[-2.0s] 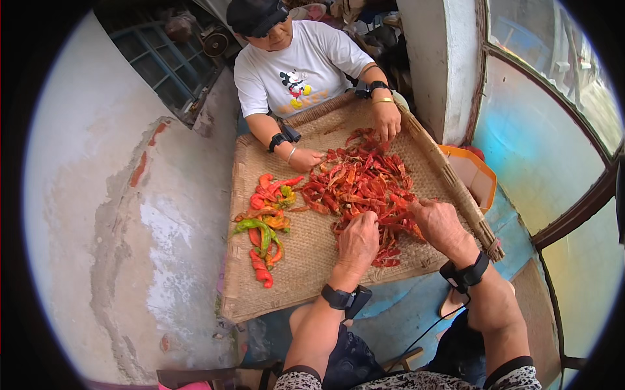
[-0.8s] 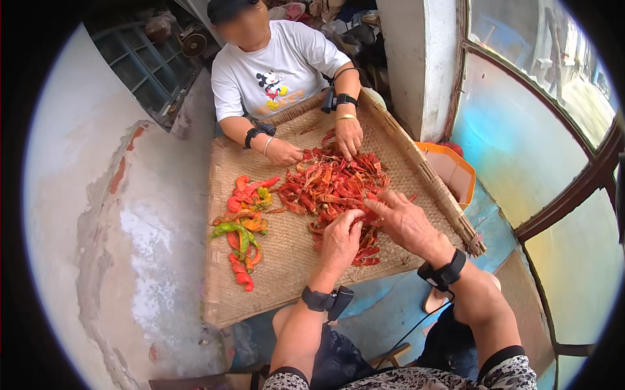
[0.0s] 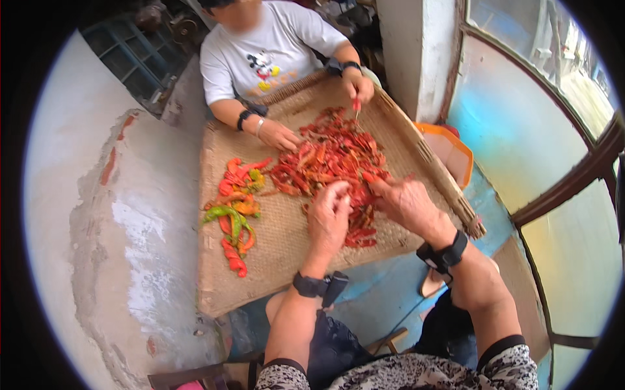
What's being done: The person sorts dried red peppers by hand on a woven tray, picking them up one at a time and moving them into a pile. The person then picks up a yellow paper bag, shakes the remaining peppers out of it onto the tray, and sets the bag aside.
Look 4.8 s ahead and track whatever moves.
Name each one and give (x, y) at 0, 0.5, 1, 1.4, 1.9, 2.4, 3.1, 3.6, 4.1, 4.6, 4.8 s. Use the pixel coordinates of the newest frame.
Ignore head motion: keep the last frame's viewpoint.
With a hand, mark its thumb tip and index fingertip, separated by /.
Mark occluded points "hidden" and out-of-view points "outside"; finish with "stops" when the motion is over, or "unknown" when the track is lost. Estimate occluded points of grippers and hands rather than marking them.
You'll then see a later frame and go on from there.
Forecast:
long curved red pepper: (371, 179) (381, 141) hidden hidden hidden hidden hidden hidden hidden hidden hidden
broad dried red pepper: hidden (368, 179) (368, 179) (398, 157) hidden hidden hidden hidden hidden hidden hidden
dried red pepper: hidden hidden hidden hidden hidden (374, 174) (354, 193) (346, 190) (392, 153) hidden hidden
left hand: (342, 197)/(341, 183) (333, 187)/(325, 175) (351, 208)/(355, 185) (330, 196)/(326, 189) (331, 195)/(330, 190) (337, 196)/(335, 191) (356, 213)/(346, 185) (354, 208)/(343, 188) (342, 199)/(337, 194) stops
right hand: (377, 201)/(379, 191) (406, 157)/(403, 158) (406, 185)/(397, 177) (401, 164)/(404, 169) (373, 187)/(376, 167) (379, 182)/(379, 174) (361, 203)/(354, 192) (354, 201)/(352, 189) (413, 151)/(412, 145) (396, 207)/(396, 193) (396, 214)/(395, 207)

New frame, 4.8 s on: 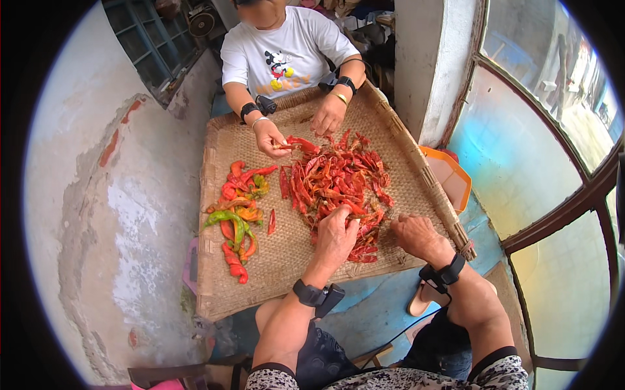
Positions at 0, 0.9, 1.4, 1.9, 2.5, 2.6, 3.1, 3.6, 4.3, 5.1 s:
orange-red dried pepper: (353, 207) (355, 209) (428, 154) hidden hidden hidden hidden hidden hidden hidden
flat dried red pepper: hidden hidden hidden (354, 225) (354, 225) (354, 225) (354, 225) (358, 219) (363, 211) hidden
left hand: (352, 218)/(349, 211) (357, 218)/(352, 214) (352, 223)/(350, 210) (296, 204)/(293, 195) (269, 218)/(276, 203) (273, 216)/(279, 202) (344, 214)/(344, 199) (349, 225)/(351, 207) (344, 206)/(341, 200) (331, 200)/(336, 196)
right hand: (398, 234)/(398, 228) (378, 209)/(377, 195) (429, 157)/(421, 161) (582, 333)/(525, 373) (566, 356)/(520, 382) (562, 357)/(518, 380) (550, 363)/(511, 379) (560, 342)/(531, 354) (384, 216)/(387, 209) (351, 227)/(358, 212)

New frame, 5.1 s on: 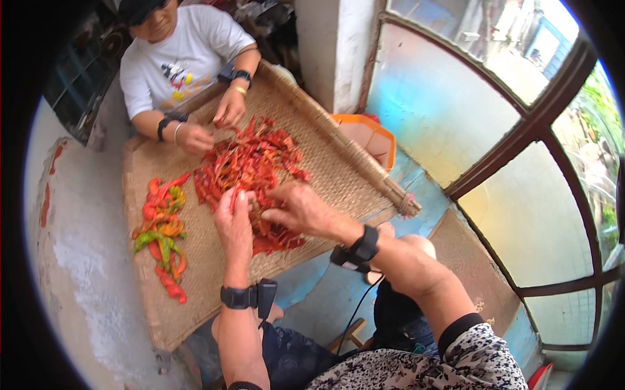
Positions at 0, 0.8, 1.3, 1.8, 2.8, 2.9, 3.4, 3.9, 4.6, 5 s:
pointed dried red pepper: hidden (314, 132) (299, 153) hidden hidden hidden hidden hidden hidden hidden
pale orange dried pepper: hidden hidden hidden (276, 190) (267, 191) (268, 191) (263, 189) (264, 190) (307, 147) (334, 122)
left hand: (239, 190)/(245, 186) (251, 188)/(259, 191) (272, 204)/(264, 193) (268, 206)/(260, 203) (261, 204)/(254, 201) (262, 204)/(255, 202) (258, 205)/(249, 201) (258, 205)/(249, 200) (271, 204)/(266, 199) (246, 208)/(239, 192)
right hand: (268, 214)/(272, 196) (325, 133)/(318, 133) (313, 162)/(314, 161) (305, 174)/(309, 169) (306, 180)/(299, 170) (296, 189)/(291, 184) (348, 125)/(345, 113) (317, 181)/(312, 181) (303, 186)/(287, 177) (340, 131)/(339, 121)

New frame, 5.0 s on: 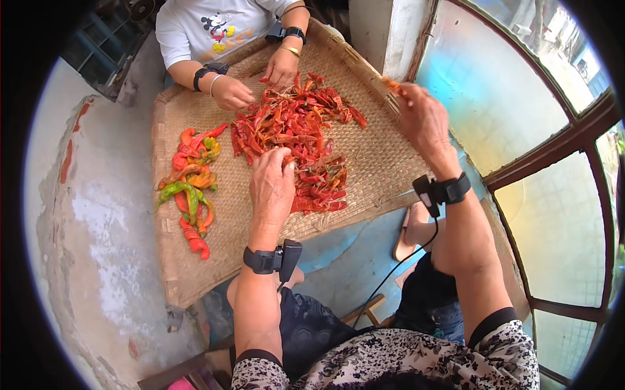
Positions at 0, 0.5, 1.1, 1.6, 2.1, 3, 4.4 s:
left hand: (289, 163)/(283, 146) (266, 183)/(261, 166) (320, 172)/(319, 153) (339, 205)/(337, 181) (307, 187)/(307, 177) (305, 175)/(299, 172) (313, 187)/(316, 175)
right hand: (398, 96)/(398, 86) (345, 170)/(335, 150) (373, 142)/(368, 139) (374, 137)/(373, 132) (406, 96)/(409, 88) (370, 145)/(367, 143) (387, 95)/(379, 97)

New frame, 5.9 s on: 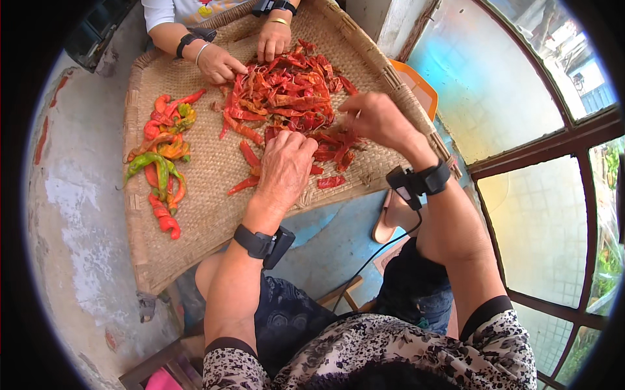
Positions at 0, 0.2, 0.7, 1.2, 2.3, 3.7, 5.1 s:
dried red pepper: hidden hidden (294, 122) (315, 127) hidden hidden hidden
dark red dried pepper: hidden hidden hidden hidden hidden (323, 123) (404, 63)
left hand: (308, 156)/(313, 144) (301, 150)/(300, 143) (290, 131)/(284, 127) (309, 138)/(304, 134) (278, 170)/(280, 159) (284, 157)/(284, 144) (279, 155)/(278, 146)
right hand: (350, 106)/(348, 101) (341, 135)/(342, 131) (384, 73)/(380, 73) (318, 130)/(321, 129) (358, 128)/(348, 128) (358, 118)/(356, 114) (406, 77)/(408, 71)

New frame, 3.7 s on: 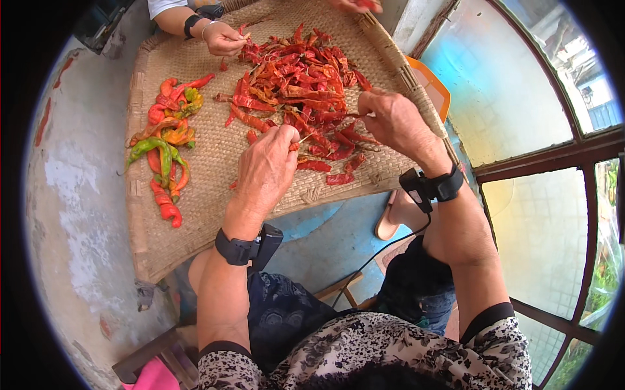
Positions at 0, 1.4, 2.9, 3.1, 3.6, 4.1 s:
small red pepper with stem: (295, 146) (293, 146) (279, 146) (282, 149) hidden hidden
dark red dried pepper: (334, 117) (420, 62) hidden hidden hidden hidden
long dried red pepper: hidden hidden (331, 125) (338, 116) (414, 60) hidden
left hand: (292, 149)/(293, 136) (288, 147)/(287, 137) (277, 149)/(276, 139) (280, 151)/(279, 139) (268, 169)/(264, 141) (277, 172)/(275, 147)
right hand: (370, 113)/(369, 110) (421, 76)/(423, 71) (346, 105)/(352, 108) (349, 99)/(353, 104) (444, 57)/(432, 61) (363, 154)/(359, 149)

